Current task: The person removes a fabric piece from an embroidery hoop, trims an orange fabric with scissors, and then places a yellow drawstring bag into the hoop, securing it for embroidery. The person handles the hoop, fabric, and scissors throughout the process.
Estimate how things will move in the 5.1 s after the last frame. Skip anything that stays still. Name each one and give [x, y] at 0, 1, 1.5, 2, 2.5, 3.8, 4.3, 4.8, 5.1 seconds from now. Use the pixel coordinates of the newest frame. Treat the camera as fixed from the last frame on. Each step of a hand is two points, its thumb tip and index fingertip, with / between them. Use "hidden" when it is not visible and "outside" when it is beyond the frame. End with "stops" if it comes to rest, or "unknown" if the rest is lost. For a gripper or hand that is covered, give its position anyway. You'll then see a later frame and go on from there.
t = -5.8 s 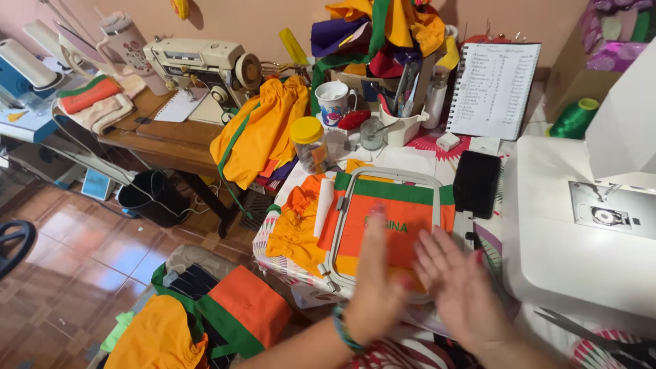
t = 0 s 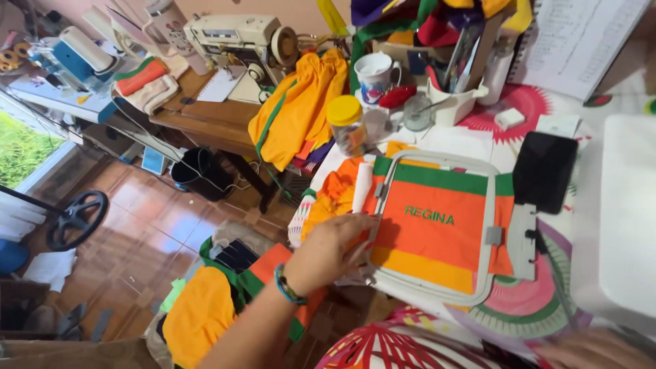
gray inner embroidery hoop frame: [430, 225] [430, 225] [430, 225] [430, 225] [427, 225] [462, 225] [597, 255] [654, 272] outside
small gray hoop clip: [493, 236] [579, 249] [626, 257] hidden hidden outside stops
left hand: [368, 244]/[377, 224] [383, 174]/[372, 193] [544, 209]/[504, 225] [605, 219]/[572, 215] [376, 211]/[368, 202] [400, 198]/[396, 168] [584, 138]/[580, 131] outside outside
right hand: outside/[518, 340] [499, 228]/[510, 233] [632, 263]/[655, 279] unknown

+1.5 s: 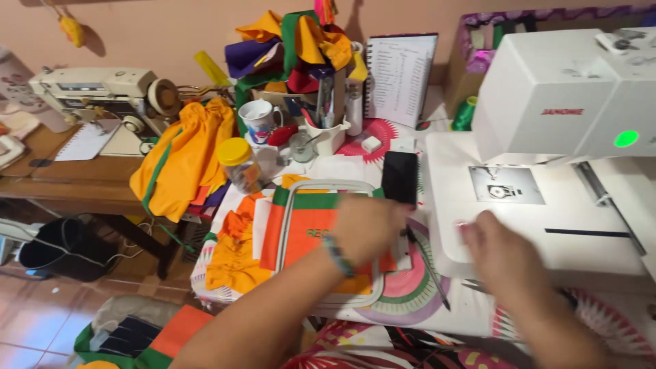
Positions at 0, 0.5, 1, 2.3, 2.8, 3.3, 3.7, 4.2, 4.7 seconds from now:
orange embroidered fabric with green band: [311, 228] [311, 228] [311, 228] [311, 228] [311, 228] [311, 228] [311, 228] [320, 234] [323, 232]
gray inner embroidery hoop frame: [328, 241] [328, 241] [327, 243] [350, 234] [437, 231] [468, 234] [472, 225] [448, 185] [448, 185]
white stabilizer sheet: [260, 228] [260, 228] [260, 228] [260, 228] [260, 228] [260, 228] [260, 228] [256, 220] [252, 214]
small gray hoop clip: [461, 230] hidden hidden [542, 216] [542, 216] [542, 216] [542, 216] hidden hidden
left hand: [404, 207]/[384, 227] [440, 205]/[424, 208] [282, 241]/[273, 235] [298, 223]/[291, 197] [412, 151]/[411, 146] [488, 63]/[519, 88] [491, 57]/[501, 78] [281, 219]/[281, 204] [278, 239]/[255, 241]

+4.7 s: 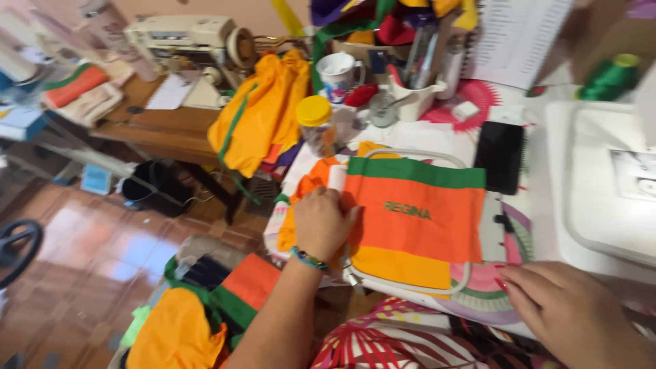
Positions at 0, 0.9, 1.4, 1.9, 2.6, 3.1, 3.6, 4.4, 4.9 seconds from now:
orange embroidered fabric with green band: [412, 208] [422, 210] [427, 208] [427, 208] [447, 188] [449, 190] [461, 189] [453, 193] [440, 191]
black-handled scissors: outside outside hidden hidden [460, 265] [487, 249] [455, 278] [485, 162] [449, 142]
white stabilizer sheet: [336, 179] [343, 181] [348, 214] [352, 205] [376, 211] [375, 209] [376, 209] [380, 203] [384, 203]
left hand: [361, 209]/[336, 207] [385, 206]/[395, 199] [381, 204]/[373, 166] [387, 192]/[378, 175] [399, 189]/[419, 186] [398, 189]/[414, 189] [408, 191]/[415, 176] [403, 194]/[417, 186] [405, 187]/[418, 181]
right hand: [510, 286]/[500, 268] outside unknown

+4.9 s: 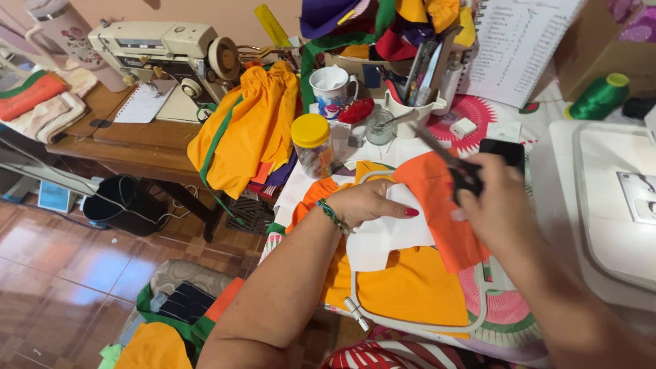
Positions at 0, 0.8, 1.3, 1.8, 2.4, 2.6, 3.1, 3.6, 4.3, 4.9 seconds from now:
orange embroidered fabric with green band: [439, 210] [449, 210] [452, 209] [452, 210] [452, 211] [452, 211] [454, 210] stops
black-handled scissors: [453, 164] [459, 301] [456, 283] [456, 281] [448, 272] [449, 270] [449, 269] [447, 267] [444, 263] [443, 260]
right hand: [472, 192]/[468, 161] [464, 331]/[444, 324] [455, 319]/[436, 299] [461, 317]/[442, 298] [446, 303]/[434, 291] [448, 302]/[435, 290] [449, 302]/[436, 292] [445, 302]/[434, 287] [443, 297]/[429, 280] [442, 297]/[427, 279]

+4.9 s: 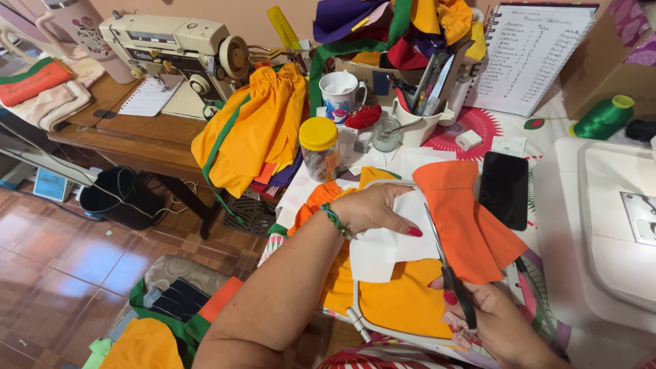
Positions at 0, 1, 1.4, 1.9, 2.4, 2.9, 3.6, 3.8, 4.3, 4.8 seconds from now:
orange embroidered fabric with green band: [467, 220] [462, 257] [466, 266] [440, 298] outside outside [472, 363] outside outside outside
black-handled scissors: [447, 270] [552, 220] [490, 336] [456, 239] [463, 256] [508, 256] [483, 254] [477, 258] [566, 347] outside
white stabilizer sheet: [393, 241] [384, 249] [403, 242] [388, 265] [433, 284] [442, 290] [419, 279] [421, 281] [418, 288] [430, 287]
left hand: [416, 234]/[431, 214] [414, 234]/[429, 227] [417, 227]/[432, 221] [412, 253]/[419, 243] outside/[438, 308] [442, 329]/[406, 308] [445, 334]/[441, 308] [443, 345]/[449, 324] stops
right hand: [445, 306]/[430, 288] [489, 231]/[516, 224] [476, 331]/[475, 303] [485, 258]/[455, 235] [489, 297]/[466, 263] [485, 295]/[487, 274] [464, 294]/[465, 272] [465, 295]/[462, 276] outside/[563, 345] outside

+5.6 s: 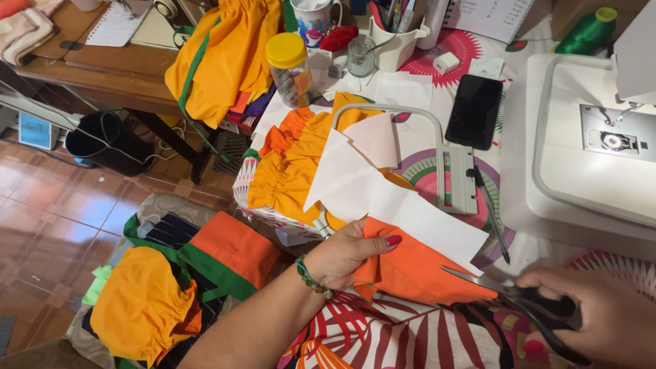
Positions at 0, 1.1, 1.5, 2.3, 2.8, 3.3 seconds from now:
orange embroidered fabric with green band: [418, 269] [420, 269] [418, 268] [414, 268] [413, 268] [403, 269]
black-handled scissors: [515, 295] [497, 284] [494, 281] [474, 268] [468, 262] [456, 263]
white stabilizer sheet: [384, 197] [391, 196] [391, 196] [393, 195] [399, 193] [399, 195]
right hand: [531, 336]/[522, 292] [502, 325]/[507, 297] [504, 321]/[502, 296] [486, 297]/[485, 271] [480, 299]/[467, 263] [458, 293]/[451, 225]

